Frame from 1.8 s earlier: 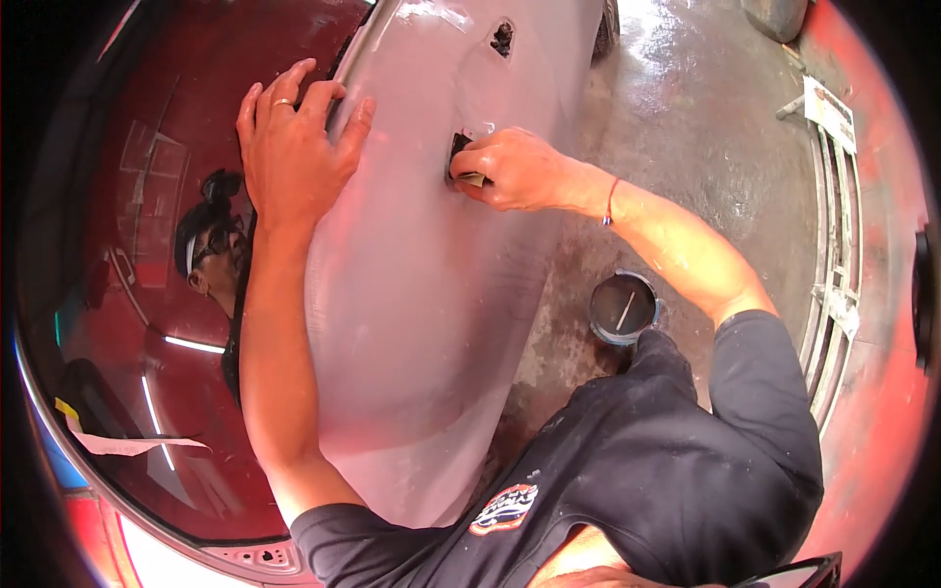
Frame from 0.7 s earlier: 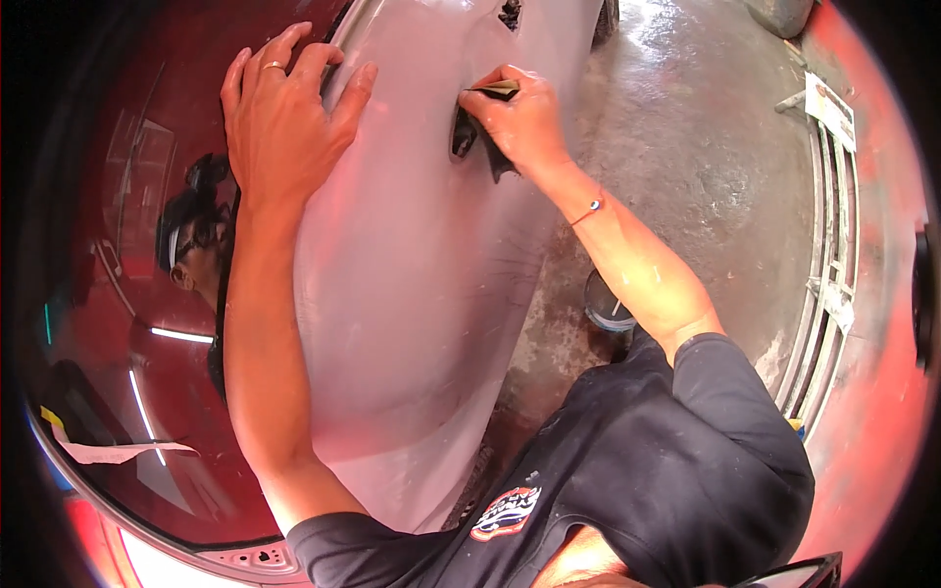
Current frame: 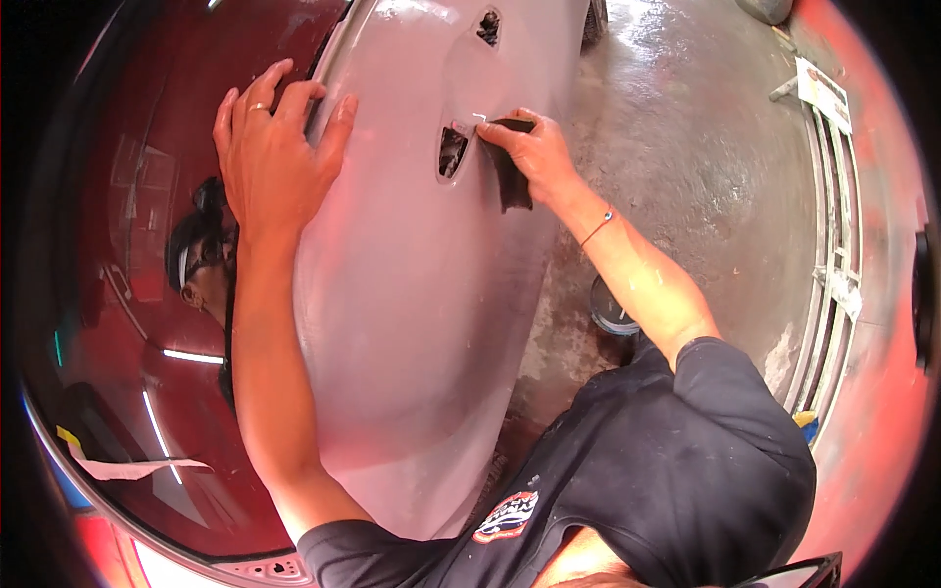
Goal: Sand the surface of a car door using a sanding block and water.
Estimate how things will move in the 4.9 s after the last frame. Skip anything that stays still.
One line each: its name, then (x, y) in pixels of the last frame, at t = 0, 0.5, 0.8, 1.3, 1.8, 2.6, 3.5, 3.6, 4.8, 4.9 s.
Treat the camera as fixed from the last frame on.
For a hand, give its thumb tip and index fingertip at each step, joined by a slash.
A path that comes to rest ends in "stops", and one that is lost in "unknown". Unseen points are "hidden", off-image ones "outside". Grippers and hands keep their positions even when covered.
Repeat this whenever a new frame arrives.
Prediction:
sanding block wrapped in dark sandpaper: (510, 162) (540, 199) (558, 243) (394, 27) (373, 32) outside (377, 95) outside outside outside
left hand: (343, 101)/(312, 88) (329, 104)/(312, 89) (310, 104)/(310, 84) (278, 87)/(264, 57) (274, 98)/(277, 76) (297, 72)/(296, 57) (314, 122)/(308, 94) (325, 105)/(318, 72) (334, 92)/(343, 63) (309, 122)/(320, 86)
right hand: (480, 129)/(486, 135) (543, 162)/(537, 162) (558, 233)/(553, 218) (381, 35)/outside (355, 53)/(400, 0) (400, 4)/outside (386, 124)/(369, 60) outside outside (395, 3)/outside

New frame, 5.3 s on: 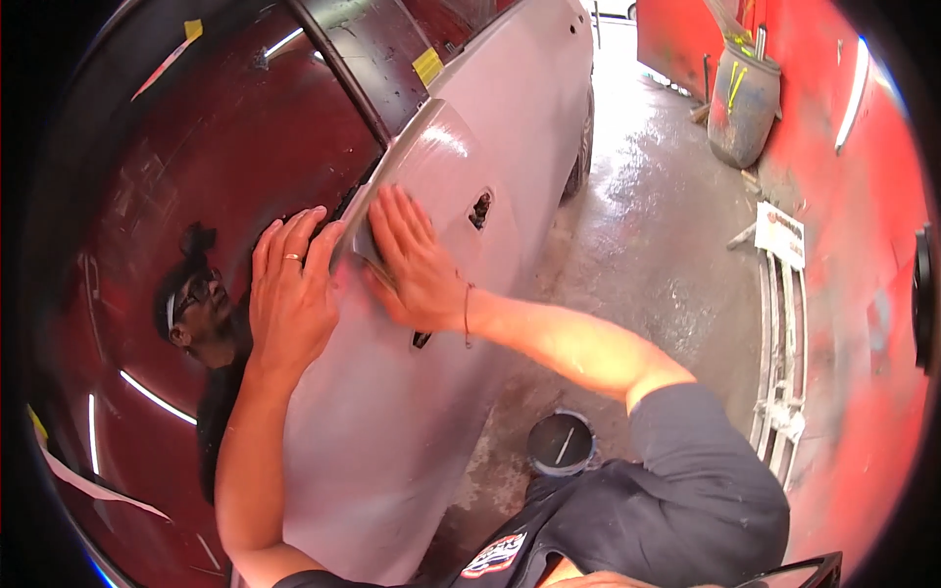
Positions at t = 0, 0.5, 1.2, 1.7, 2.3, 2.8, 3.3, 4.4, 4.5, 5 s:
sanding block wrapped in dark sandpaper: (370, 245) (461, 138) (418, 144) (370, 334) (368, 444) (402, 374) (379, 422) (361, 433) (359, 434) (379, 404)
left hand: (318, 262)/(332, 220) (333, 245)/(351, 198) (216, 464)/(211, 450) (263, 473)/(257, 462) (307, 497)/(310, 468) (294, 479)/(306, 457) (277, 472)/(279, 439) (271, 461)/(249, 421) (257, 458)/(221, 419) (285, 509)/(265, 506)
right hand: (372, 268)/(372, 207) (440, 162)/(462, 113) (394, 160)/(418, 117) (352, 373)/(348, 319) (366, 420)/(397, 383) (367, 415)/(395, 369) (375, 397)/(400, 356) (348, 371)/(366, 311) (349, 390)/(344, 330) (328, 435)/(308, 376)

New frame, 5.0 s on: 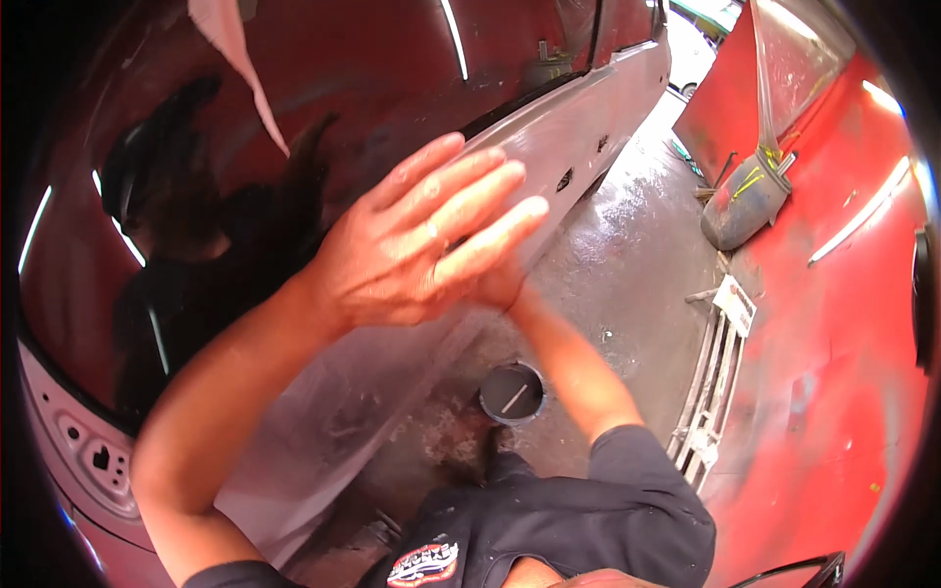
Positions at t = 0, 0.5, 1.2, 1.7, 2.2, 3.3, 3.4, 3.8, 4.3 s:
sanding block wrapped in dark sandpaper: (488, 232) (526, 210) (461, 225) (570, 154) (591, 127) (401, 351) (511, 223) (542, 220) (540, 224)
left hand: (481, 237)/(538, 192) (439, 273)/(461, 248) (411, 227)/(473, 199) (423, 231)/(466, 207) (419, 230)/(454, 214) (421, 224)/(480, 177) (422, 222)/(490, 175) (427, 223)/(486, 184) (445, 236)/(481, 188)
right hand: (447, 231)/(464, 167) (483, 234)/(521, 202) (465, 240)/(490, 190) (536, 162)/(566, 147) (560, 126)/(581, 118) (430, 304)/(456, 261) (466, 261)/(498, 223) (500, 249)/(522, 214) (505, 236)/(539, 212)

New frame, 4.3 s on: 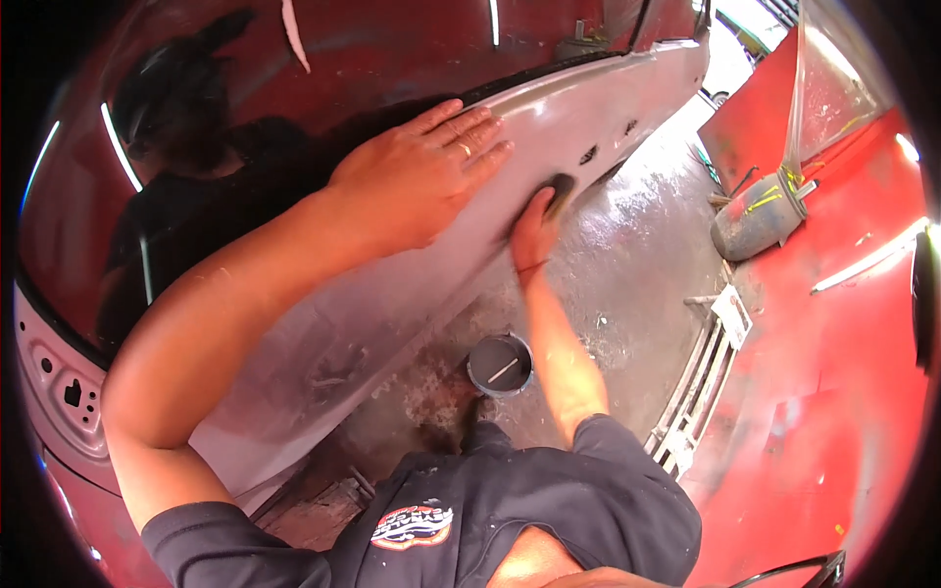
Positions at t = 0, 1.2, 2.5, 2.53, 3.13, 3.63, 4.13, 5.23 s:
sanding block wrapped in dark sandpaper: (556, 196) (397, 270) (455, 207) (499, 178) (521, 122) (383, 216) (396, 177) (427, 198)
left hand: (456, 190)/(501, 146) (427, 182)/(477, 144) (500, 251)/(505, 117) (499, 261)/(511, 130) (467, 256)/(436, 186) (468, 239)/(465, 104) (478, 233)/(466, 74) (461, 239)/(468, 112)
right hand: (518, 202)/(556, 183) (455, 212)/(498, 175) (526, 144)/(560, 116) (526, 153)/(560, 123) (508, 136)/(533, 117) (458, 159)/(503, 117) (408, 206)/(404, 140) (411, 215)/(462, 176)

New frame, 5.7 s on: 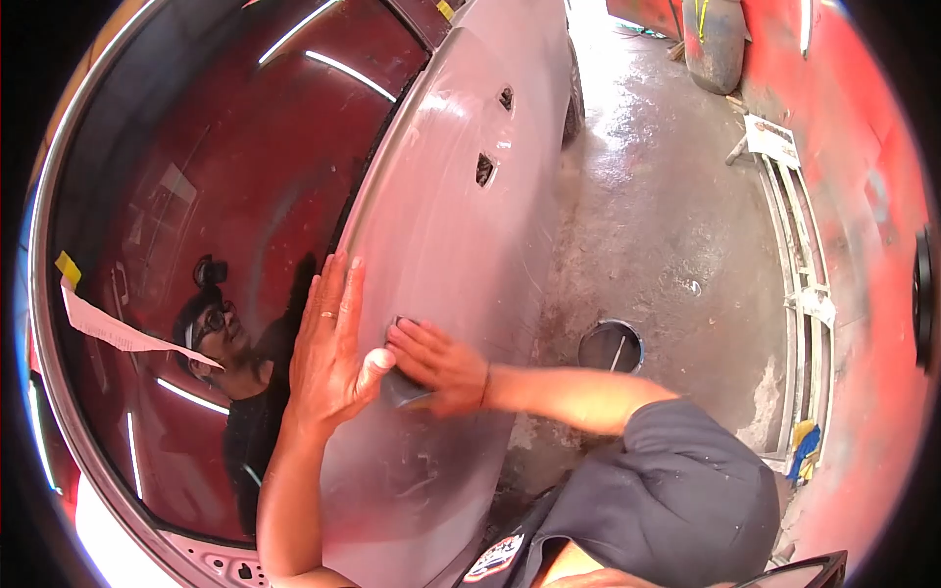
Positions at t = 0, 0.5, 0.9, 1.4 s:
sanding block wrapped in dark sandpaper: (406, 379) (428, 293) (565, 136) (790, 281)
left hand: (404, 359)/(356, 260) (410, 373)/(373, 293) (473, 187)/(430, 146) (520, 56)/(489, 29)
right hand: (415, 335)/(400, 284) (428, 316)/(413, 267) (565, 161)/(548, 140) (780, 275)/(774, 290)

